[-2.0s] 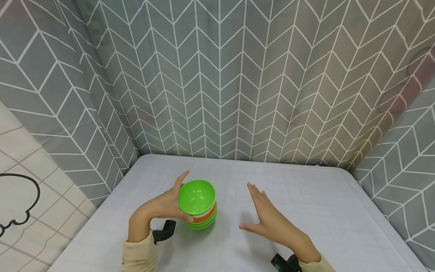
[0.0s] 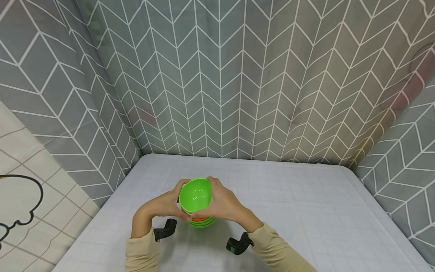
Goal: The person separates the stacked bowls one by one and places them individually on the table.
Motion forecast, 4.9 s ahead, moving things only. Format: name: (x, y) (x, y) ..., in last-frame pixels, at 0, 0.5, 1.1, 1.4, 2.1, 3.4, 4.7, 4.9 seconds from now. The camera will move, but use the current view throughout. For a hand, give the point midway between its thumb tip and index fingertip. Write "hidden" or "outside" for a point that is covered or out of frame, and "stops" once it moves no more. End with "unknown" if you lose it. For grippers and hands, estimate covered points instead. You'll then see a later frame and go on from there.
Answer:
green plastic bowl: (196, 196) (201, 189) (230, 189) (241, 196) (249, 209) (251, 212) (256, 208) (256, 208)
right hand: (195, 200) (201, 192) (230, 193) (240, 199) (250, 214) (255, 215) (203, 200) (198, 202)

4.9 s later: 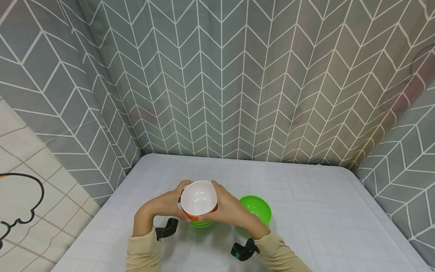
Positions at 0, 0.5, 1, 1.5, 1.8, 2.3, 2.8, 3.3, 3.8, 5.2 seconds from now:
white plastic bowl: (199, 198) (198, 198) (198, 197) (204, 192) (213, 193) (236, 195) (253, 201) (275, 202) (291, 208) (292, 214)
right hand: (199, 202) (197, 203) (196, 202) (202, 197) (211, 198) (235, 200) (252, 206) (278, 206) (295, 212) (298, 218)

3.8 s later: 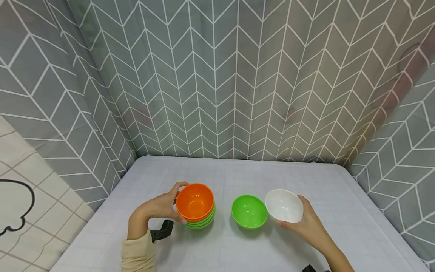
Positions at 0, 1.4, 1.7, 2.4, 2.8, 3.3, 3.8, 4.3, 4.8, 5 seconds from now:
white plastic bowl: (284, 206) (285, 212) (284, 212) (280, 215) stops
orange plastic bowl: (195, 201) (195, 201) (195, 201) (195, 201) (195, 201) (193, 201) (196, 196) (220, 192) (259, 195) (273, 199)
right hand: (290, 210) (293, 216) (290, 213) (245, 199) (206, 201) (196, 201) (198, 195) (224, 192) (264, 196) (279, 200)

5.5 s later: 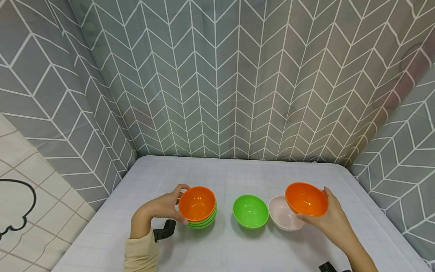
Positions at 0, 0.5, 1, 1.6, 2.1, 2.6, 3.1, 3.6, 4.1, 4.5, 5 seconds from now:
orange plastic bowl: (307, 200) (323, 208) (325, 212) (326, 215) stops
right hand: (315, 202) (334, 210) (336, 215) (335, 217) (335, 219) (328, 211) (274, 197) (223, 199) (199, 204) stops

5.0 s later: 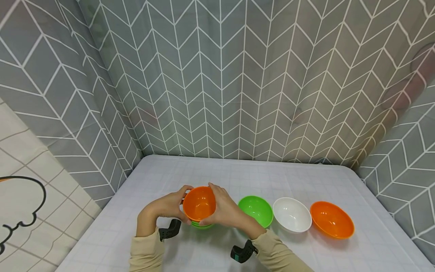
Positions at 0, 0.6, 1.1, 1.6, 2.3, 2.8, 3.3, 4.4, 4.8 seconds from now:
orange plastic bowl: (200, 203) (200, 200) (211, 200) (232, 215) (249, 240) (252, 251) (254, 253) stops
right hand: (201, 204) (202, 200) (213, 200) (234, 214) (251, 241) (255, 252) (257, 254) stops

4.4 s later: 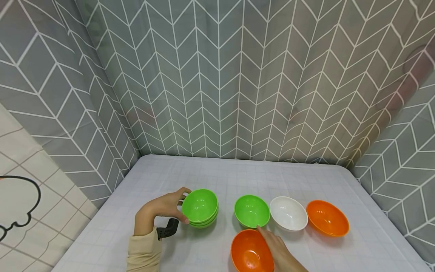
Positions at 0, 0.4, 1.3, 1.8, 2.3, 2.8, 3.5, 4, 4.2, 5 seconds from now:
green plastic bowl: (200, 206) (200, 206) (200, 206) (200, 206) (199, 206) (198, 205) (201, 204) (207, 201) (213, 202) (239, 214)
right hand: (254, 254) (255, 252) (233, 222) (215, 207) (205, 207) (202, 211) (203, 207) (210, 203) (215, 204) (241, 216)

